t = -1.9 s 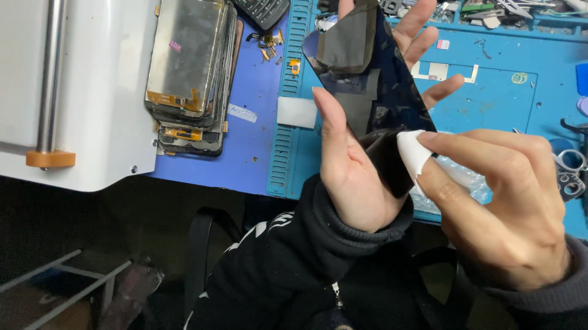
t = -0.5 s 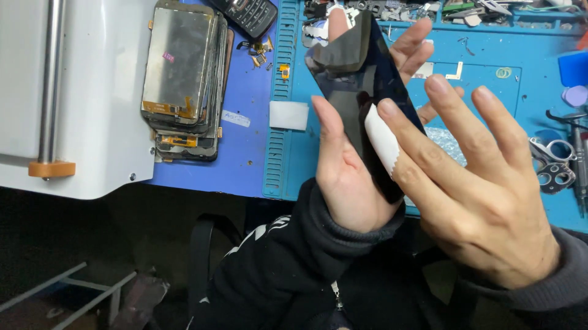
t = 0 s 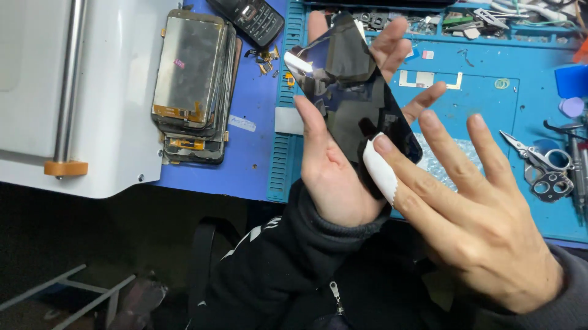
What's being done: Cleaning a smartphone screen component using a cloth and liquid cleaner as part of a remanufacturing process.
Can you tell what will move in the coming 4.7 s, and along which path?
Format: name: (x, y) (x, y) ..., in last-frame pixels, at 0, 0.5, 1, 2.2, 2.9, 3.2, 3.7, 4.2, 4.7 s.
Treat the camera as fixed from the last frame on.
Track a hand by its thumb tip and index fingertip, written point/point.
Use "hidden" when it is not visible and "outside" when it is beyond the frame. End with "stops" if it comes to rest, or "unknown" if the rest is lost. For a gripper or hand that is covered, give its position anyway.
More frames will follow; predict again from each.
black smartphone screen panel: (354, 103) (366, 113) (362, 106) (378, 125) (376, 124) (381, 126) (389, 130) (396, 131) (394, 131)
white cleaning cloth: (379, 170) (356, 123) (370, 155) (350, 97) (358, 109) (362, 106) (368, 75) (373, 66) (367, 72)
left hand: (288, 99)/(322, 33) (292, 99)/(326, 40) (293, 92)/(322, 40) (321, 91)/(350, 44) (324, 91)/(348, 37) (323, 95)/(346, 33) (333, 96)/(367, 32) (344, 97)/(371, 32) (343, 96)/(388, 44)
right hand: (415, 201)/(392, 168) (399, 172)/(361, 126) (408, 185)/(379, 151) (400, 133)/(352, 90) (403, 143)/(362, 97) (407, 139)/(365, 95) (404, 114)/(371, 59) (411, 117)/(373, 61) (411, 117)/(372, 64)

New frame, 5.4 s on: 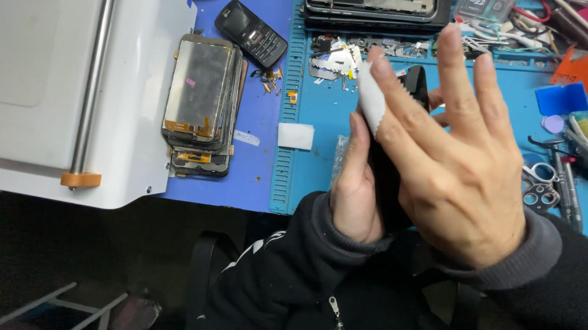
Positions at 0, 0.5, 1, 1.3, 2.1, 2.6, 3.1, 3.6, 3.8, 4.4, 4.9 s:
black smartphone screen panel: (395, 148) (391, 148) (385, 139) (384, 143) (387, 139) (377, 133) (375, 139) (379, 140) (371, 135) (374, 137) (378, 139)
white cleaning cloth: (370, 97) (365, 92) (369, 149) (356, 102) (371, 136) (365, 144) (366, 91) (373, 99) (371, 131) (368, 119) (370, 88)
left hand: (350, 113)/(395, 67) (350, 115)/(392, 77) (327, 113)/(352, 69) (337, 114)/(385, 72) (329, 111)/(354, 54) (318, 108)/(342, 48) (322, 110)/(375, 63) (324, 110)/(368, 62) (314, 110)/(352, 53) (317, 109)/(376, 64) (327, 113)/(396, 78)
right hand: (409, 135)/(372, 91) (401, 136)/(367, 91) (415, 184)/(371, 140) (398, 139)/(354, 86) (413, 178)/(374, 127) (397, 180)/(366, 132) (401, 140)/(370, 96) (409, 147)/(375, 100) (413, 166)/(377, 121) (407, 155)/(370, 112) (406, 130)/(371, 84)

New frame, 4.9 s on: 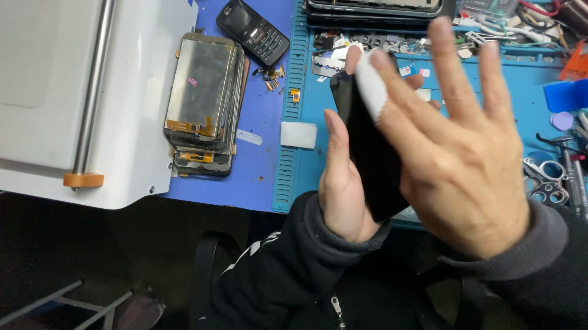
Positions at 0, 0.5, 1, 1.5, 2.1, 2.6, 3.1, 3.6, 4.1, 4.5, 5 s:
black smartphone screen panel: (379, 138) (383, 140) (383, 140) (376, 138) (375, 137) (371, 138) (371, 142) (375, 142) (379, 136) (380, 136) (388, 153)
white cleaning cloth: (370, 86) (385, 77) (357, 118) (347, 108) (367, 110) (363, 143) (376, 102) (384, 67) (391, 55) (399, 74) (412, 61)
left hand: (327, 111)/(397, 76) (332, 114)/(398, 74) (331, 111)/(366, 61) (322, 113)/(356, 70) (313, 113)/(368, 76) (316, 110)/(362, 63) (315, 113)/(374, 73) (322, 116)/(390, 81) (326, 109)/(395, 78) (328, 104)/(397, 66) (330, 102)/(392, 50)
right hand: (406, 128)/(371, 82) (416, 127)/(380, 82) (390, 153)/(348, 106) (388, 159)/(345, 111) (402, 150)/(372, 118) (403, 177)/(372, 145) (425, 145)/(391, 110) (423, 125)/(394, 80) (429, 113)/(395, 61) (436, 133)/(408, 65) (433, 129)/(415, 51)

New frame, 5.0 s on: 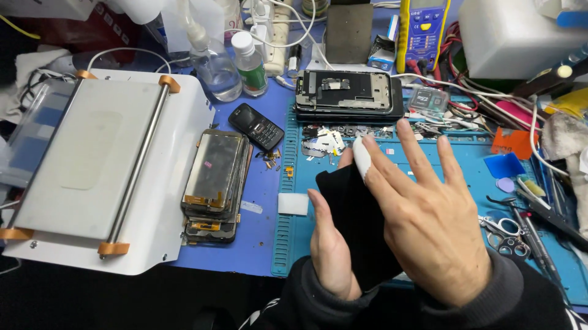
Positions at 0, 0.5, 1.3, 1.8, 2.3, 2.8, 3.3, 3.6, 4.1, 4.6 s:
black smartphone screen panel: (359, 225) (348, 224) (342, 222) (343, 225) (334, 211) (325, 211) (327, 218) (330, 221) (332, 223) (327, 221)
white cleaning cloth: (361, 158) (355, 177) (352, 196) (337, 168) (341, 197) (344, 214) (337, 204) (351, 218) (341, 193) (341, 197)
left hand: (308, 189)/(350, 150) (298, 192)/(346, 154) (292, 192)/(334, 154) (293, 194)/(337, 158) (284, 187)/(326, 150) (276, 191)/(316, 154) (274, 203)/(309, 163) (275, 204)/(307, 162) (277, 210)/(307, 166) (275, 210)/(302, 167)
right hand: (388, 203)/(361, 152) (384, 216)/(365, 180) (377, 232)/(364, 204) (375, 220)/(342, 174) (381, 236)/(346, 195) (389, 257)/(355, 222) (370, 241)/(348, 213) (387, 258)/(359, 224) (372, 233)/(350, 203) (379, 238)/(351, 204)

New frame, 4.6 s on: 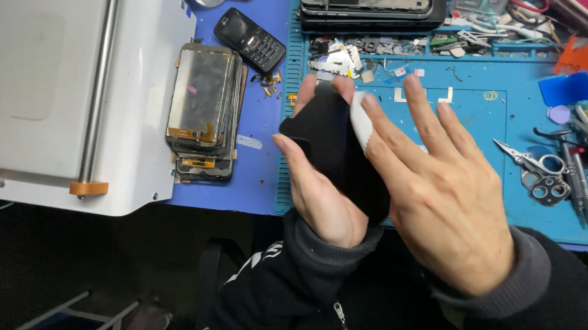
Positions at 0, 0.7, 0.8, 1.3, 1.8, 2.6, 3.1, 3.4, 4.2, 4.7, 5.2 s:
black smartphone screen panel: (340, 151) (325, 144) (335, 146) (335, 149) (325, 146) (331, 150) (339, 148) (326, 146) (323, 148) (307, 145) (312, 147)
white cleaning cloth: (361, 121) (365, 131) (373, 137) (334, 111) (346, 129) (346, 135) (309, 109) (318, 129) (323, 109) (348, 131) (364, 133)
left hand: (277, 135)/(312, 81) (256, 136)/(291, 75) (260, 136)/(295, 75) (268, 141)/(302, 77) (261, 143)/(295, 77) (263, 145)/(307, 80) (271, 146)/(316, 84) (256, 142)/(296, 77) (248, 152)/(283, 80) (232, 153)/(265, 76) (232, 156)/(266, 78)
right hand: (403, 174)/(374, 130) (406, 181)/(377, 147) (410, 186)/(380, 145) (379, 165)/(351, 127) (389, 189)/(350, 140) (388, 189)/(347, 135) (349, 172)/(321, 124) (357, 184)/(330, 141) (377, 177)/(346, 140) (394, 188)/(358, 146) (403, 188)/(370, 150)

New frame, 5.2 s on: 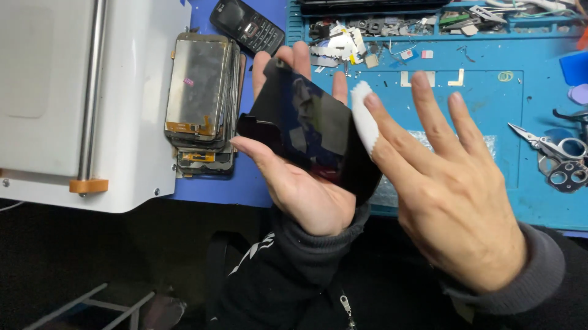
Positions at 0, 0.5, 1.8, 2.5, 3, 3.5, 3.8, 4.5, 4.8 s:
black smartphone screen panel: (310, 131) (298, 127) (283, 123) (296, 124) (286, 121) (300, 123) (284, 120) (283, 114) (292, 112)
white cleaning cloth: (364, 116) (324, 93) (354, 126) (301, 137) (343, 155) (343, 172) (324, 167) (466, 139) (454, 151)
left hand: (226, 141)/(260, 60) (214, 140)/(251, 56) (202, 141)/(233, 58) (215, 143)/(242, 70) (205, 143)/(230, 69) (219, 146)/(237, 75) (203, 146)/(214, 72) (188, 128)/(201, 53) (194, 114)/(217, 42)
right hand: (405, 173)/(370, 133) (381, 156)/(340, 116) (394, 184)/(361, 145) (353, 192)/(315, 149) (384, 209)/(344, 164) (381, 222)/(340, 174) (369, 217)/(330, 172) (480, 180)/(447, 117) (481, 181)/(460, 143)

